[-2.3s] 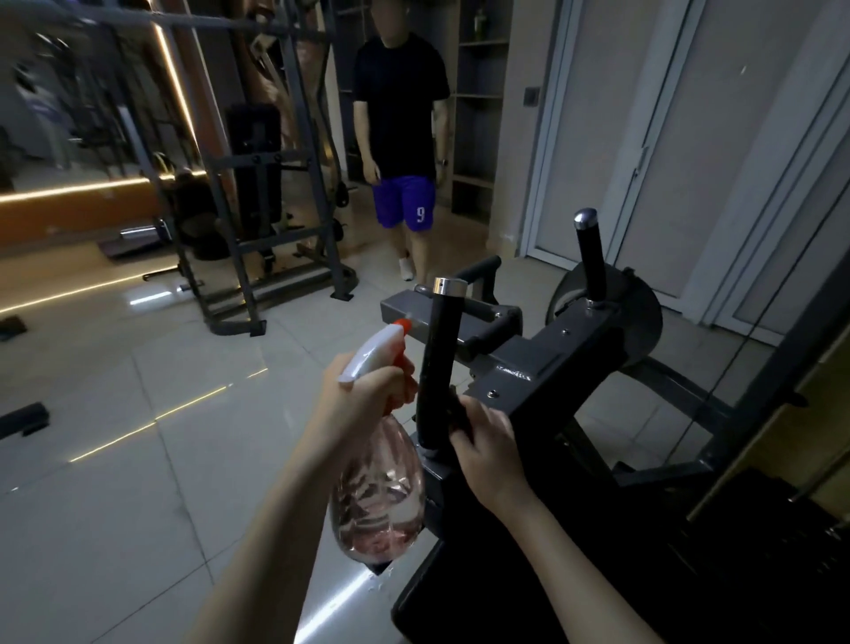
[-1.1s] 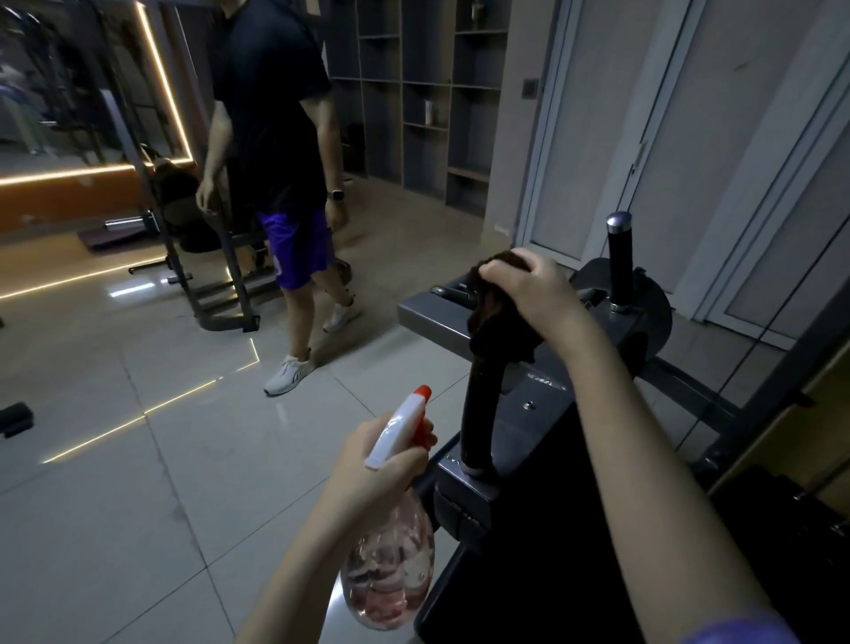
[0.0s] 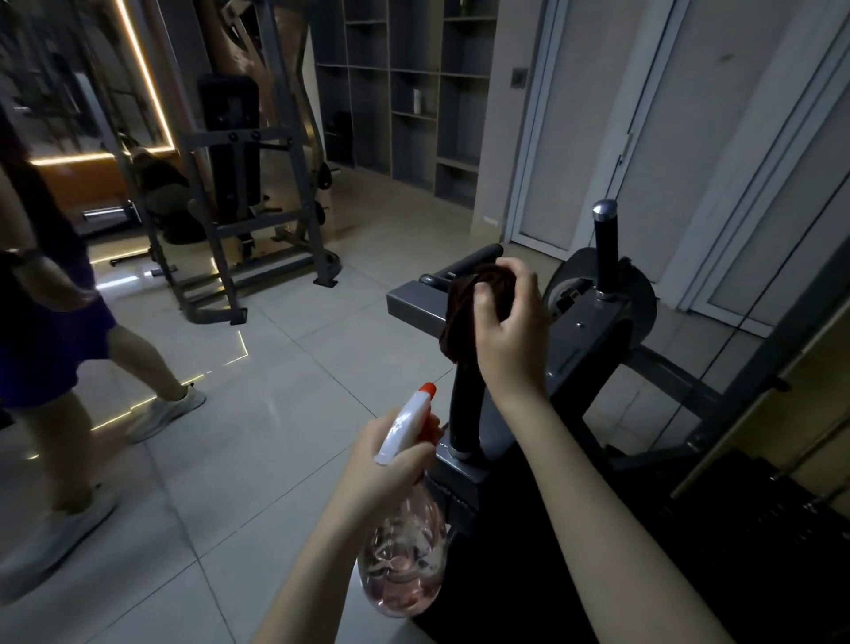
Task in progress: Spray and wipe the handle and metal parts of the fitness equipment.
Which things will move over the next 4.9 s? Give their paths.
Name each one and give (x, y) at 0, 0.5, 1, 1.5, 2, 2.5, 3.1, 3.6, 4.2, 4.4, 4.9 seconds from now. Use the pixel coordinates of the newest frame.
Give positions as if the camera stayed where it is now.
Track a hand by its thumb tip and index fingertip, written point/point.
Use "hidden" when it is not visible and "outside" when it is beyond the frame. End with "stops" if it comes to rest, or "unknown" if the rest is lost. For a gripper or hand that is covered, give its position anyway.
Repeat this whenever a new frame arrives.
pink spray bottle with white trigger head: (402, 518) (388, 533) (373, 541) (385, 554) (378, 561) (369, 582) (362, 609) (364, 611) (363, 607) (371, 601) (364, 600)
dark brown cleaning cloth: (473, 312) (471, 353) (469, 391) (462, 412) (483, 320) (461, 372) (450, 369) (464, 414) (495, 427) (504, 411) (504, 439)
left hand: (429, 447)/(432, 435) (416, 463)/(417, 446) (403, 467)/(399, 457) (417, 491)/(417, 471) (415, 495)/(408, 479) (406, 512)/(402, 486) (401, 535)/(398, 509) (400, 537)/(403, 514) (405, 536)/(397, 509) (410, 535)/(407, 511) (408, 532)/(418, 498)
right hand: (483, 284)/(494, 268) (477, 310)/(498, 305) (469, 363)/(478, 355) (458, 392)/(484, 365) (468, 328)/(480, 291) (446, 412)/(442, 405) (447, 392)/(440, 393) (442, 454)/(436, 456) (484, 421)/(482, 412) (493, 415)/(473, 416) (493, 425)/(496, 428)

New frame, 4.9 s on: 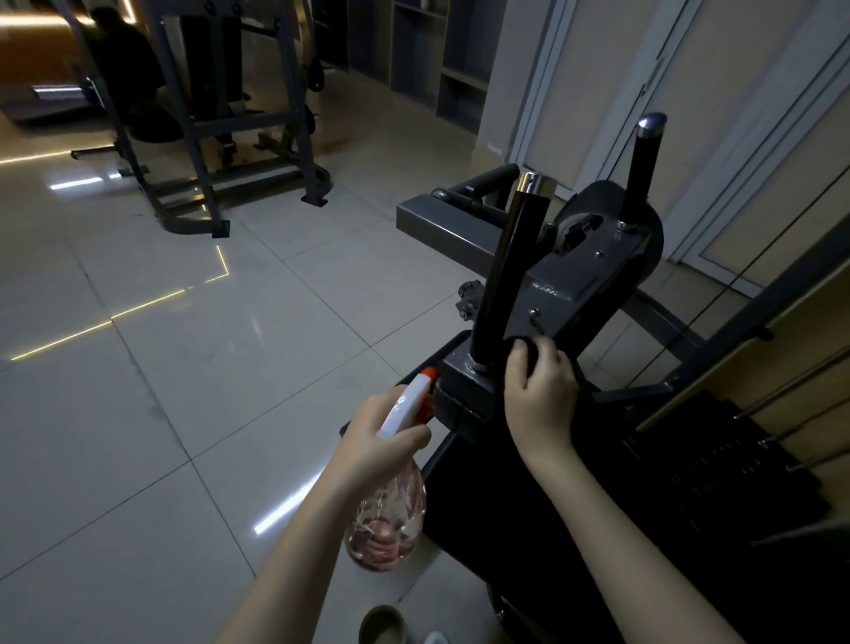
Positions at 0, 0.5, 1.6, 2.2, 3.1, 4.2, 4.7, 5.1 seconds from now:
pink spray bottle with white trigger head: (389, 487) (352, 488) (363, 496) (388, 519) (559, 535) (585, 358) (557, 372) (564, 368)
dark brown cleaning cloth: (526, 353) (477, 325) (523, 340) (524, 352) (542, 317) (571, 281) stops
left hand: (431, 431)/(445, 399) (387, 432)/(390, 418) (414, 447)/(430, 427) (441, 470)/(458, 441) (576, 464)/(565, 446) (567, 284)/(614, 238) (568, 295)/(551, 265) (558, 292)/(568, 267)
right hand: (519, 337)/(516, 343) (435, 378)/(449, 364) (515, 330)/(506, 328) (511, 344)/(512, 330) (537, 314)/(529, 309) (571, 275)/(566, 269) stops

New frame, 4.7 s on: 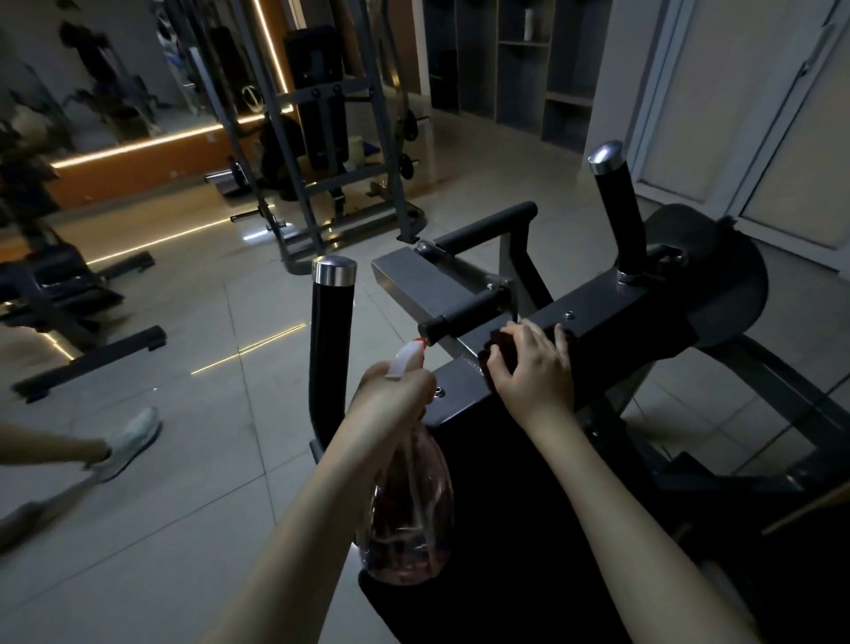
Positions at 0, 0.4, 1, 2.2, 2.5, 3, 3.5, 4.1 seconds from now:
pink spray bottle with white trigger head: (405, 478) (401, 476) (416, 450) (417, 389) (423, 380) stops
dark brown cleaning cloth: (503, 351) (505, 350) (503, 348) (441, 324) (436, 316) (436, 308) (453, 306) (440, 306)
left hand: (431, 384)/(436, 343) (415, 381)/(427, 352) (419, 349)/(414, 365) (410, 305)/(409, 300) (419, 306)/(423, 289) (423, 297)/(427, 286) (424, 300)/(421, 288) (426, 305)/(421, 287)
right hand: (497, 346)/(504, 339) (495, 345)/(506, 341) (491, 340)/(502, 339) (424, 341)/(413, 319) (412, 323)/(415, 313) (414, 315)/(418, 313) (446, 306)/(449, 293) (426, 305)/(433, 303)

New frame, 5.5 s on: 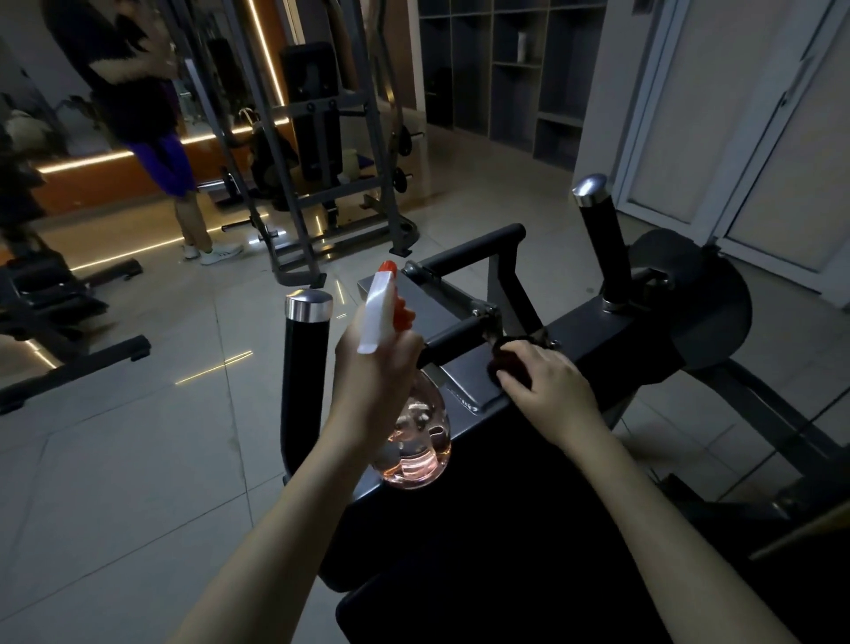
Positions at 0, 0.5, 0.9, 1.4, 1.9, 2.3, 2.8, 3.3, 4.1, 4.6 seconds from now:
pink spray bottle with white trigger head: (409, 398) (415, 389) (445, 364) (481, 335) (500, 325) (496, 344) (492, 346) (502, 317) (513, 326) (513, 325)
dark brown cleaning cloth: (511, 363) (531, 357) (526, 361) (586, 341) (637, 332) (641, 330) (641, 329) (639, 321) (622, 265) (625, 286)
left hand: (411, 324)/(401, 271) (446, 322)/(436, 304) unknown
right hand: (500, 366)/(505, 346) (517, 360)/(523, 349) (513, 369)/(521, 356) (588, 334)/(598, 327) (648, 323)/(648, 345) (655, 316)/(655, 339) (661, 317)/(661, 332) (656, 310)/(656, 324) (637, 259)/(644, 242) (644, 270)/(642, 261)

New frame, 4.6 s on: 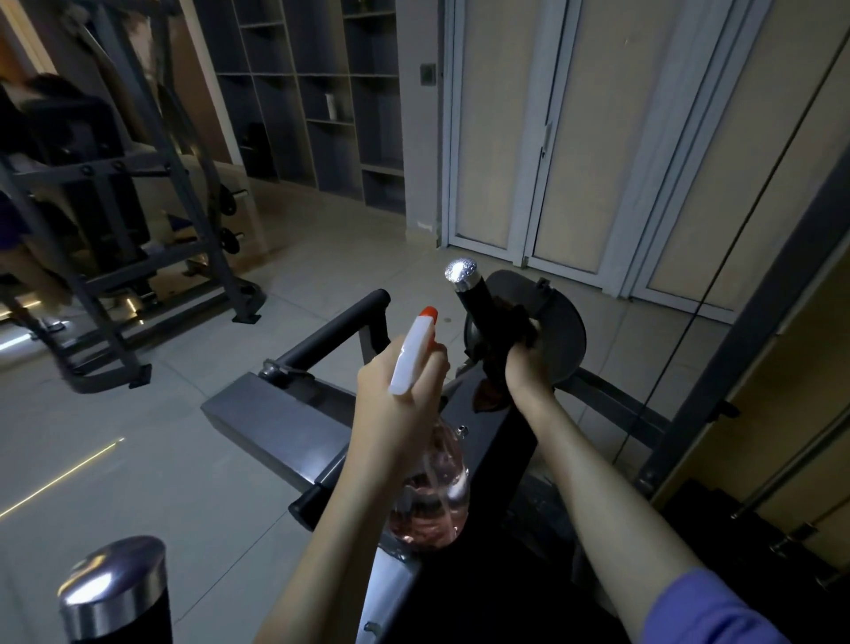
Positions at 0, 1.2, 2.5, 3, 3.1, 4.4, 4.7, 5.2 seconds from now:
dark brown cleaning cloth: (505, 348) (494, 357) (467, 301) (436, 276) (430, 267) (494, 306) (493, 324) (504, 355)
left hand: (437, 348)/(424, 367) (437, 346)/(428, 362) (435, 362)/(436, 385) (433, 358)/(433, 382) (431, 353)/(441, 362) (428, 364)/(432, 381) (425, 364)/(422, 389) unknown
right hand: (518, 331)/(512, 321) (515, 314)/(505, 312) (477, 237)/(465, 240) (430, 273)/(434, 260) (427, 258)/(432, 244) (508, 269)/(515, 259) (499, 296)/(492, 293) (516, 327)/(516, 326)

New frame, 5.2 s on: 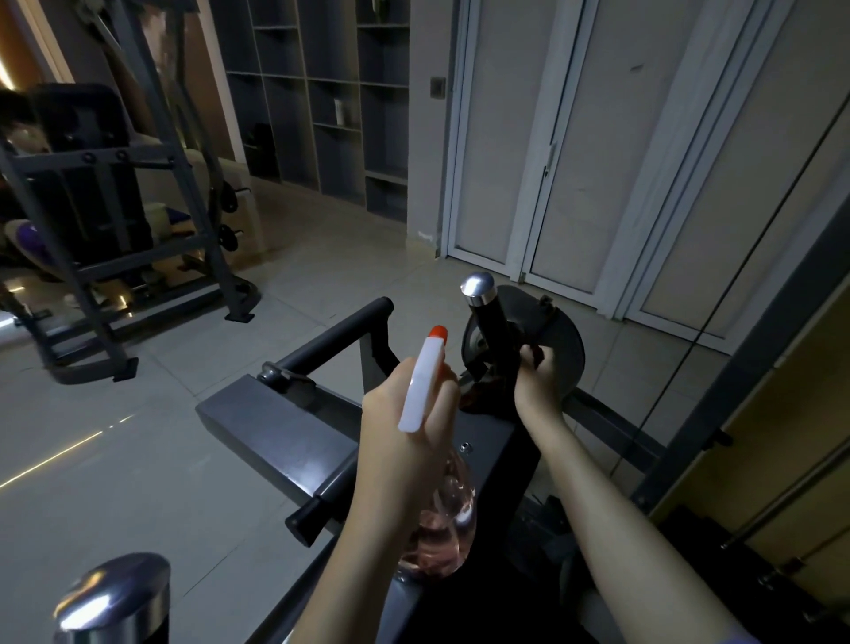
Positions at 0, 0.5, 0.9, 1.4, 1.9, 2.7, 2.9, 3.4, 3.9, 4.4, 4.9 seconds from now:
pink spray bottle with white trigger head: (437, 480) (436, 477) (432, 478) (434, 486) (431, 484) (435, 484) (437, 482) (437, 493) (437, 493) (534, 592) outside
dark brown cleaning cloth: (511, 372) (492, 284) (484, 301) (469, 321) (487, 351) (530, 358) (513, 378) (510, 379) (514, 384) (560, 446) (601, 484)
right hand: (525, 344)/(525, 343) (479, 310)/(477, 288) (467, 336)/(466, 334) (454, 359)/(455, 353) (478, 370)/(487, 375) (541, 349)/(554, 338) (516, 366)/(522, 349) (516, 372)/(523, 350) (520, 379)/(519, 362) (574, 410)/(570, 395) (615, 447)/(606, 436)

